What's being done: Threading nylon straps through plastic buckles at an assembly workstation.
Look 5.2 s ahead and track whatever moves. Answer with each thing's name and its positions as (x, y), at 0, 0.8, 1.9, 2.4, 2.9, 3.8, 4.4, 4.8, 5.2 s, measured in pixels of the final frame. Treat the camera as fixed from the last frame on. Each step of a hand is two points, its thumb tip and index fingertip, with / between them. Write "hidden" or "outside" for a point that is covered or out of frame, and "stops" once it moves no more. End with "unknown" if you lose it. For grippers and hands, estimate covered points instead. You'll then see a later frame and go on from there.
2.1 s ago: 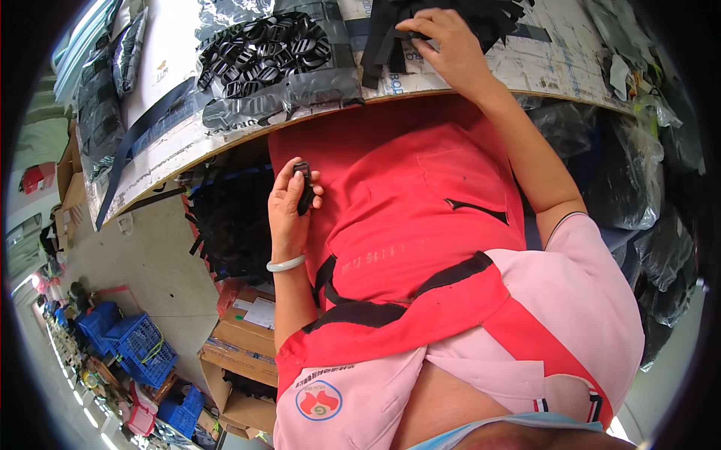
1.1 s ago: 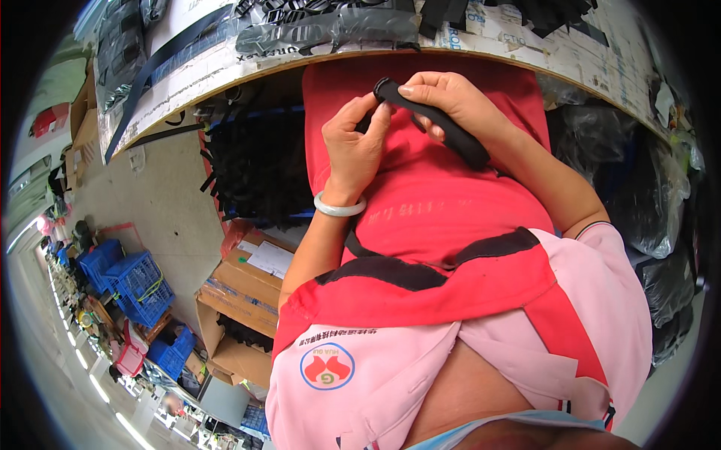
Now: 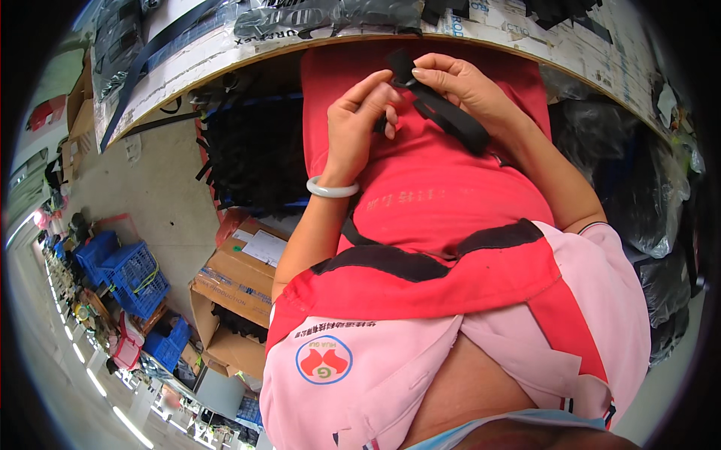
black nylon strap: hidden hidden outside (414, 104) (418, 100) (396, 101) (368, 109) hidden hidden
black nylon strap: hidden hidden hidden hidden hidden hidden outside (433, 4) (418, 42)
black plastic buckle: hidden hidden (332, 93) (363, 90) (370, 82) (371, 77) (344, 136) hidden hidden
black plastic buckle: hidden hidden hidden hidden hidden hidden hidden (242, 157) (331, 96)
left hand: (385, 90)/(392, 84) (390, 81)/(393, 73) (320, 91)/(340, 94) (370, 103)/(380, 107) (378, 97)/(377, 88) (368, 85)/(372, 76) (322, 132)/(335, 127) (238, 151)/(233, 137) (338, 100)/(339, 89)
right hand: (417, 73)/(407, 76) (409, 83)/(423, 92) (492, 3)/outside (389, 84)/(392, 93) (388, 74)/(388, 91) (396, 88)/(398, 80) (407, 43)/(409, 49) (434, 6)/outside outside

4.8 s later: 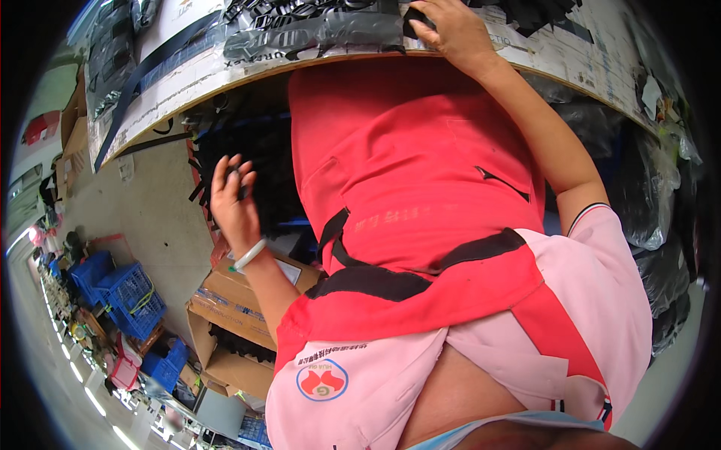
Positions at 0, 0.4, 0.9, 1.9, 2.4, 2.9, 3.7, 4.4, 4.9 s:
black nylon strap: (417, 20) (403, 60) (381, 124) (387, 129) (388, 124) (388, 119) (373, 124) (311, 167) hidden
black nylon strap: hidden hidden hidden hidden hidden hidden hidden (422, 5) (404, 80)
black plastic buckle: (235, 178) (320, 117) (330, 112) (347, 107) (345, 105) (353, 99) (353, 106) (257, 199) hidden
left hand: (232, 172)/(226, 158) (327, 120)/(328, 109) (336, 118)/(334, 117) (349, 116)/(351, 112) (349, 114)/(349, 108) (360, 114)/(355, 109) (349, 108)/(354, 102) (236, 185)/(243, 174) (316, 132)/(313, 115)
right hand: (418, 23)/(417, 6) outside (367, 110)/(366, 112) (364, 105)/(370, 119) (367, 102)/(365, 116) (367, 94)/(365, 103) (375, 119)/(392, 126) (416, 29)/(420, 20) (413, 86)/(409, 74)

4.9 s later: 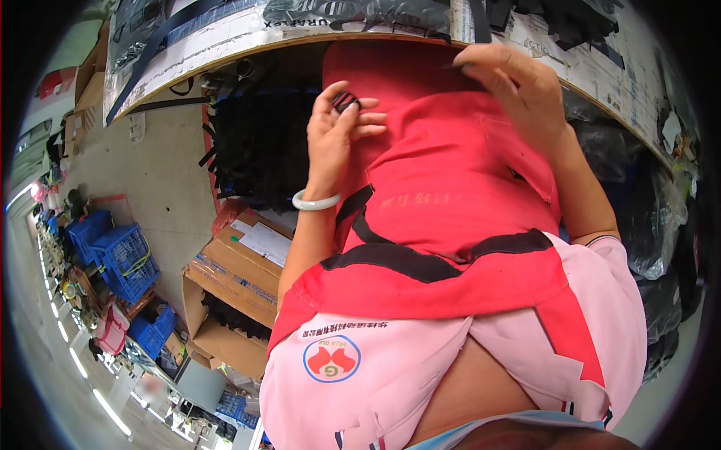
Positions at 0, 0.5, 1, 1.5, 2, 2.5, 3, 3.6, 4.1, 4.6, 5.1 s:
black nylon strap: (460, 66) (432, 116) (423, 113) (418, 104) (406, 114) (265, 163) (343, 132) hidden hidden hidden hidden
black plastic buckle: (345, 103) (391, 88) (395, 91) (405, 82) (401, 96) (264, 173) (340, 157) hidden hidden hidden hidden
handful of black plastic buckles: hidden hidden hidden hidden hidden hidden hidden outside outside outside (409, 62)
left hand: (354, 103)/(352, 87) (400, 100)/(404, 94) (383, 95)/(400, 91) (395, 91)/(397, 77) (392, 104)/(392, 88) (260, 171)/(261, 164) (332, 151)/(336, 145) outside outside outside (399, 16)/(434, 16)
right hand: (468, 73)/(465, 62) (408, 84)/(405, 97) (408, 91)/(403, 92) (417, 90)/(423, 85) (408, 87)/(406, 102) (408, 102)/(408, 108) (380, 119)/(368, 108) (392, 105)/(383, 103) (399, 101)/(389, 100) (398, 95)/(389, 92) (457, 35)/(454, 27)

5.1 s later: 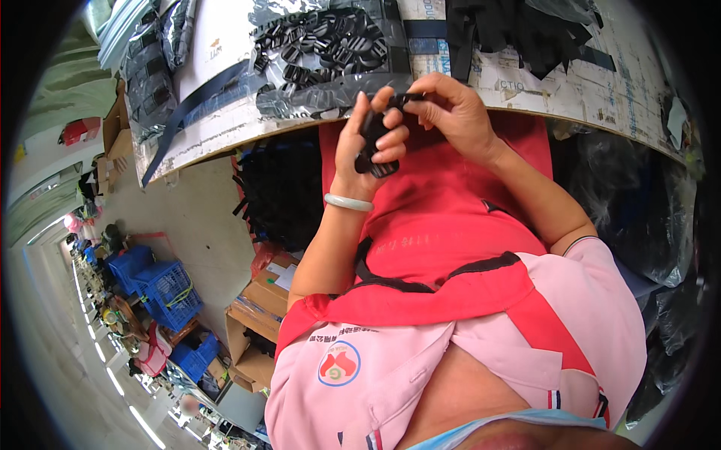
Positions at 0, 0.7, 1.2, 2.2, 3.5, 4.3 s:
black nylon strap: hidden (461, 52) (459, 58) (443, 168) (415, 169) (399, 183)
handful of black plastic buckles: (375, 144) (398, 171) (394, 165) (390, 161) (395, 173) (366, 177)
black plastic buckle: (403, 100) (410, 124) (404, 129) (411, 136) (401, 149) (400, 162)
left hand: (361, 97)/(387, 93) (401, 144)/(409, 135) (402, 140)/(408, 139) (406, 151)/(403, 143) (396, 150)/(401, 145) (390, 168)/(393, 161)
right hand: (412, 107)/(409, 98) (421, 125)/(417, 132) (468, 71)/(462, 52) (424, 135)/(421, 143) (412, 157)/(411, 149) (407, 155)/(410, 167)

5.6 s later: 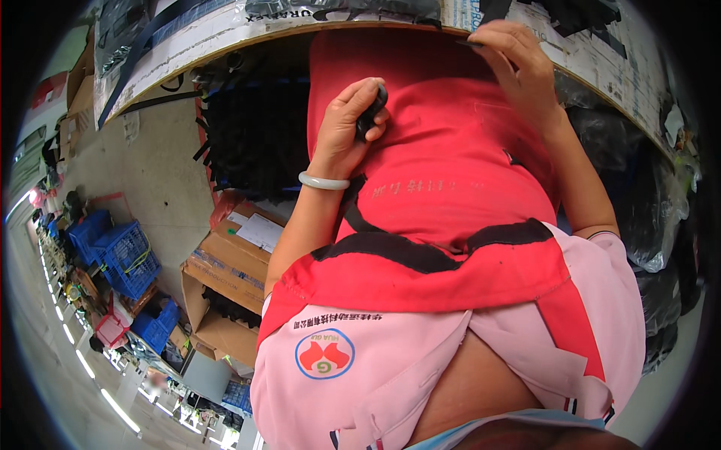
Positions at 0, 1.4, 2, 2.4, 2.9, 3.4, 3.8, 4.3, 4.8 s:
black nylon strap: (471, 44) (426, 103) (426, 102) (427, 97) (425, 97) (427, 98) (417, 95) (396, 102) (384, 99)
handful of black plastic buckles: (367, 118) (383, 99) (385, 102) (372, 89) (370, 88) (380, 102) (385, 105) (374, 119) (332, 141)
black plastic buckle: (379, 97) (394, 72) (390, 69) (395, 66) (394, 65) (399, 67) (402, 68) (400, 80) (355, 116)
left hand: (366, 85)/(380, 84) (395, 75)/(396, 65) (392, 74)/(393, 64) (395, 74)/(395, 62) (390, 78)/(388, 65) (385, 67)/(398, 68) (393, 71)/(396, 66) (385, 80)/(391, 75) (339, 110)/(354, 107)
right hand: (483, 47)/(474, 28) (408, 78)/(406, 88) (408, 74)/(407, 87) (411, 64)/(406, 72) (406, 65)/(399, 51) (412, 71)/(409, 61) (414, 82)/(430, 95) (411, 68)/(416, 78) (393, 57)/(395, 64)

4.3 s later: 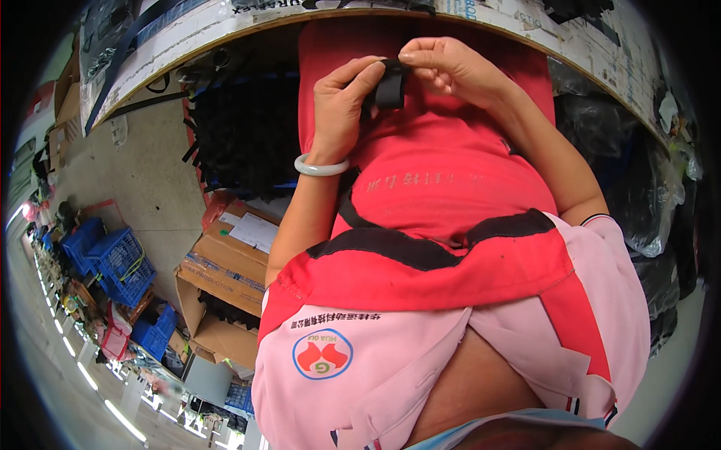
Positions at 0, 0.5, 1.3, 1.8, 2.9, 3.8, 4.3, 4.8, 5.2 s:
black nylon strap: hidden hidden hidden outside (445, 93) (418, 52) (410, 70) (301, 115) hidden
handful of black plastic buckles: (367, 108) (325, 133) (338, 109) (364, 122) (362, 78) (376, 94) (377, 94) (221, 180) (349, 106)
black plastic buckle: (393, 67) (349, 106) hidden hidden hidden hidden hidden hidden hidden
black plastic buckle: hidden hidden (364, 78) (393, 89) (399, 57) (394, 50) (400, 53) (232, 160) hidden
left hand: (378, 68)/(384, 63) (332, 100)/(346, 96) (329, 76)/(347, 69) (388, 91)/(401, 79) (393, 65)/(390, 63) (386, 53)/(390, 52) (391, 60)/(392, 50) (206, 149)/(208, 137) (341, 71)/(346, 60)
right hand: (405, 55)/(410, 66) (386, 45)/(387, 53) (377, 81)/(383, 88) (400, 94)/(397, 99) (420, 68)/(419, 83) (433, 51)/(426, 43) (413, 49)/(415, 55) (402, 43)/(400, 52) (360, 87)/(359, 91)

